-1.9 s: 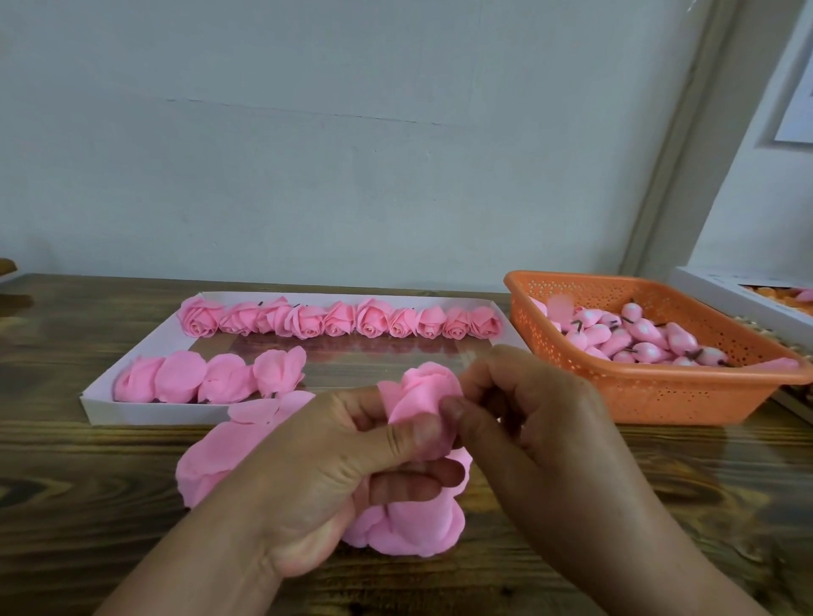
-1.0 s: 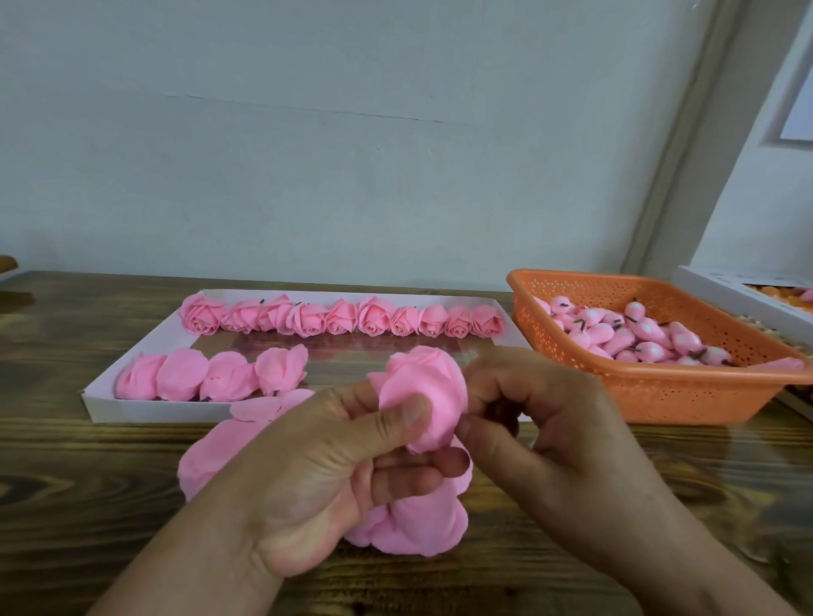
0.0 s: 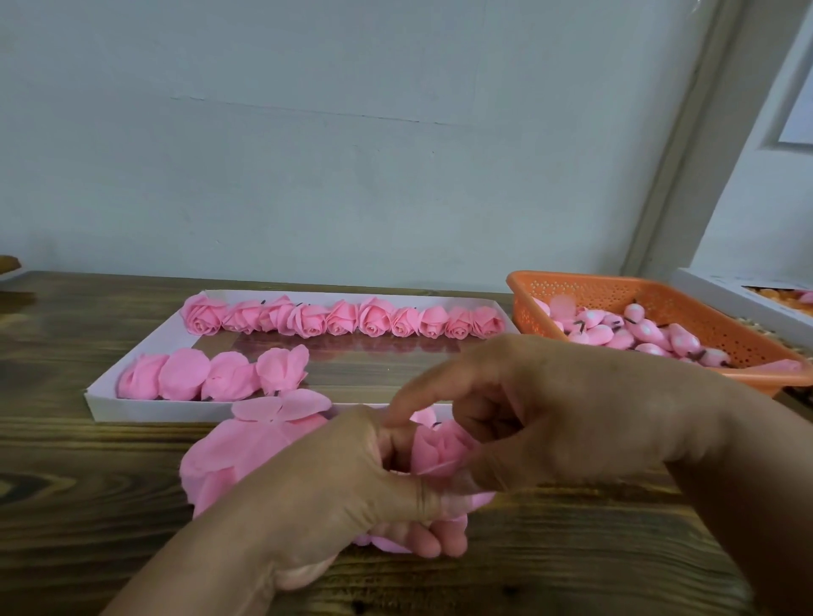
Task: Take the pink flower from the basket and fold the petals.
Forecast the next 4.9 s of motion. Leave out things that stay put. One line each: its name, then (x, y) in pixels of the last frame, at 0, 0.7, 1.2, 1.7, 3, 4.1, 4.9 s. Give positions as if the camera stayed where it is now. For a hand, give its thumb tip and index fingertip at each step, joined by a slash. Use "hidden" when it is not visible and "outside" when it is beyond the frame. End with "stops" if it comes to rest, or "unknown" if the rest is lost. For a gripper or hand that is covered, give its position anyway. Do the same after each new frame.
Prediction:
pink foam rose: (443, 457) (449, 452) (445, 409) (454, 416) (466, 405) (454, 377) (420, 381)
left hand: (501, 511)/(488, 508) (473, 477)/(486, 480) (448, 437)/(465, 443) (459, 443)/(479, 446) (460, 414)/(466, 423) (449, 321)/(445, 379) (428, 323)/(450, 373)
right hand: (439, 474)/(371, 429) (410, 419)/(431, 421) (472, 461)/(457, 439) (458, 439)/(449, 418) (438, 394)/(445, 374) (475, 367)/(466, 365) (397, 412)/(411, 415)

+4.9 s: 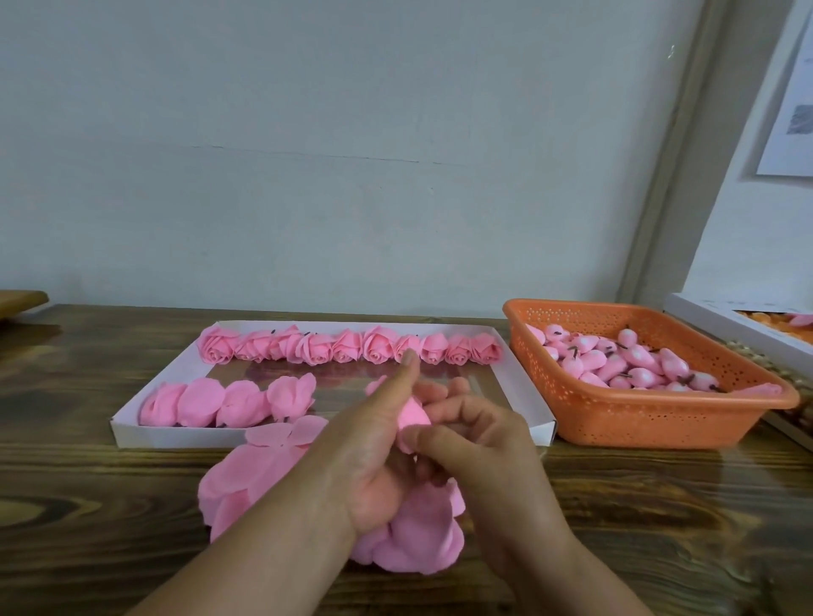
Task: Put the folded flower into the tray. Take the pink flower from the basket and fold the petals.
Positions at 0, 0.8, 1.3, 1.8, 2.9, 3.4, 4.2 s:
pink foam rose: (404, 413) (336, 393) (328, 413) hidden (324, 412) stops
pink five-petal foam sheet: (285, 437) (285, 437) (285, 437) (285, 437) (285, 437) (272, 471) (369, 385)
pink foam bud with stem: hidden hidden hidden hidden hidden (627, 334) (561, 288)
left hand: (423, 356)/(443, 401) (375, 374)/(350, 381) (356, 400)/(337, 395) (346, 406)/(325, 403) (331, 375)/(349, 376) (300, 424)/(354, 435) (352, 357)/(353, 356)
right hand: (397, 437)/(408, 439) (478, 412)/(488, 381) (474, 419)/(480, 406) (585, 307)/(589, 296) (642, 383)/(649, 380) (624, 338)/(624, 337) (555, 283)/(551, 282)

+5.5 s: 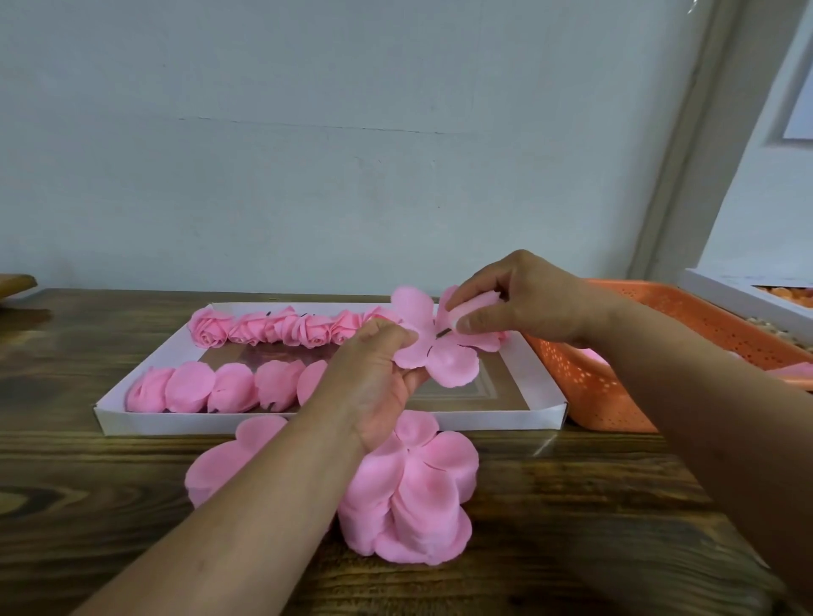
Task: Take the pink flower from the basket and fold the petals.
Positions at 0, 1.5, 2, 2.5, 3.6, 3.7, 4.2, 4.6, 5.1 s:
pink five-petal foam sheet: (436, 337) (436, 375) (433, 374) (452, 385) (439, 381) (439, 383) (443, 392) (461, 396) (474, 412)
pink foam bud with stem: (471, 312) (432, 353) (437, 347) (448, 359) (444, 362) (441, 364) (439, 375) (459, 377) (460, 385)
left hand: (417, 333)/(426, 312) (419, 339)/(436, 360) (445, 370)/(449, 371) (452, 371)/(463, 374) (419, 362)/(427, 363) (420, 367)/(430, 365) (422, 362)/(440, 375) (439, 375)/(443, 392) (466, 412)/(490, 401)
right hand: (457, 326)/(444, 315) (431, 351)/(420, 308) (439, 355)/(456, 350) (444, 366)/(453, 367) (453, 349)/(454, 358) (451, 352)/(452, 363) (446, 365)/(438, 367) (465, 361)/(455, 362) (459, 376)/(440, 359)

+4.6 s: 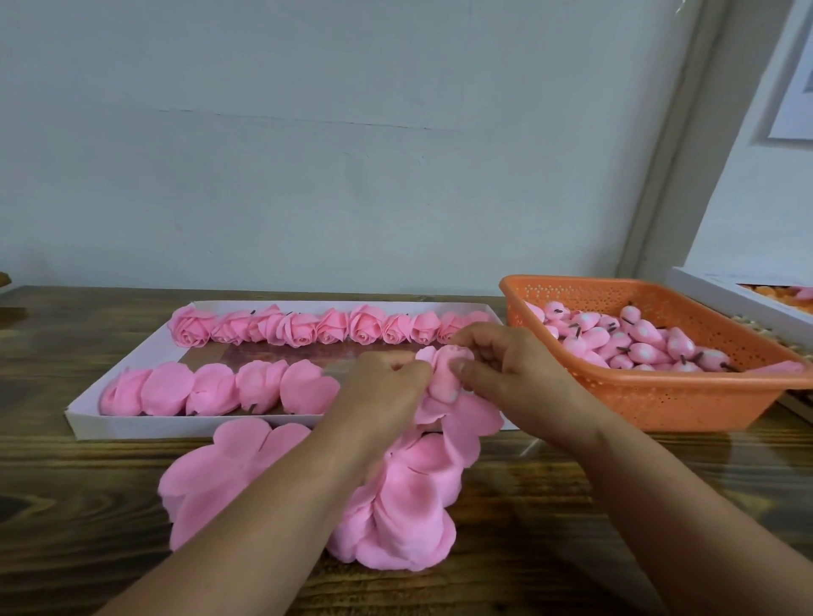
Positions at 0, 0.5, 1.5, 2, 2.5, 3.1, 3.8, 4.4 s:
pink five-petal foam sheet: (447, 396) (462, 412) (462, 428) (455, 417) (439, 424) (447, 419) (453, 403) (453, 367)
pink foam bud with stem: (445, 377) (445, 385) (453, 400) (453, 390) (435, 396) (451, 387) (446, 386) hidden
left hand: (424, 375)/(428, 393) (451, 412)/(475, 402) (456, 407)/(465, 397) (443, 383)/(448, 381) (451, 364)/(434, 370) (447, 368)/(460, 406) (449, 367)/(469, 380) (460, 371)/(473, 353)
right hand: (451, 361)/(441, 362) (445, 377)/(425, 359) (440, 377)/(452, 388) (459, 367)/(467, 381) (434, 377)/(451, 386) (462, 368)/(470, 380) (460, 356)/(461, 363) (430, 382)/(435, 380)

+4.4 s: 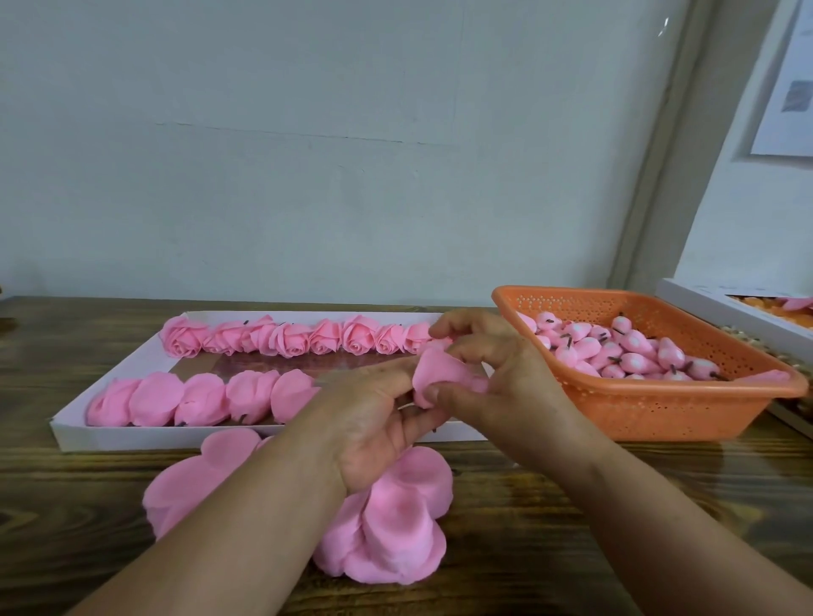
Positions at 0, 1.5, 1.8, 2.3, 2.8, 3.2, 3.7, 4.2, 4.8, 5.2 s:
pink five-petal foam sheet: (443, 376) (464, 394) (472, 399) (454, 370) (439, 355) (445, 358) (436, 354) (446, 355) (441, 355) (441, 360)
left hand: (450, 380)/(463, 362) (450, 368)/(450, 374) (450, 365)/(453, 366) (449, 360)/(448, 358) (435, 342)/(446, 340) (438, 352)/(443, 346) (431, 348)/(450, 343) (431, 367)/(448, 355) (443, 366)/(438, 359) (447, 362)/(452, 357)
right hand: (420, 391)/(425, 389) (449, 355)/(455, 369) (455, 355)/(460, 368) (467, 320)/(476, 340) (454, 371)/(437, 371) (435, 380)/(446, 367) (453, 361)/(443, 363) (413, 366)/(441, 372) (435, 351)/(447, 365) (441, 384)/(431, 377)

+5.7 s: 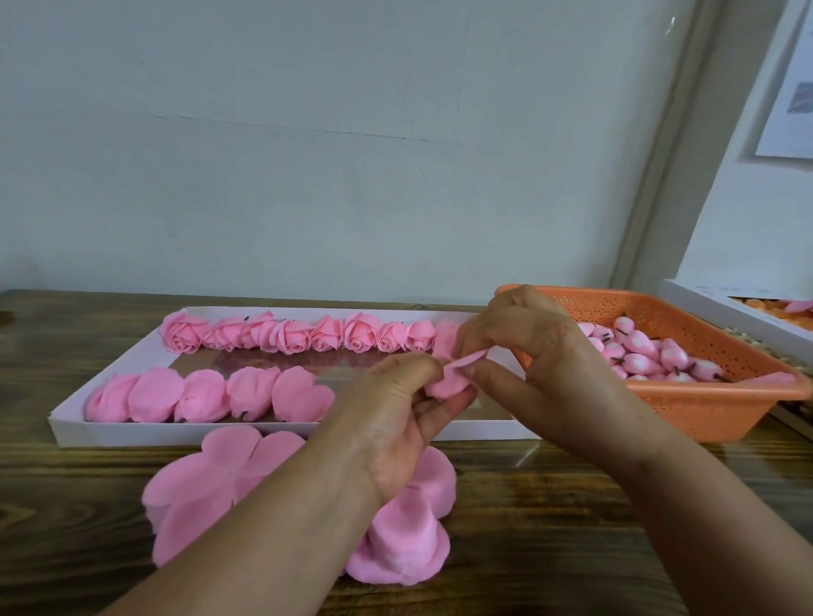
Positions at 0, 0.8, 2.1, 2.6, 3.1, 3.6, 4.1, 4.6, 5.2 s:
pink five-petal foam sheet: (450, 363) (462, 358) (455, 344) (452, 353) (450, 347) (456, 356) (458, 355) (470, 363) (470, 367)
left hand: (458, 384)/(464, 366) (463, 363)/(461, 353) (451, 351)/(478, 348) (452, 359)/(465, 343) (446, 352)/(466, 342) (461, 363)/(477, 346) (467, 367)/(455, 352) (477, 382)/(464, 359) (471, 379)/(462, 365)
right hand: (459, 366)/(452, 364) (461, 346)/(471, 354) (462, 341)/(469, 348) (463, 348)/(474, 349) (457, 344)/(473, 352) (462, 348)/(477, 353) (480, 341)/(468, 320) (462, 331)/(473, 358) (479, 319)/(487, 351)

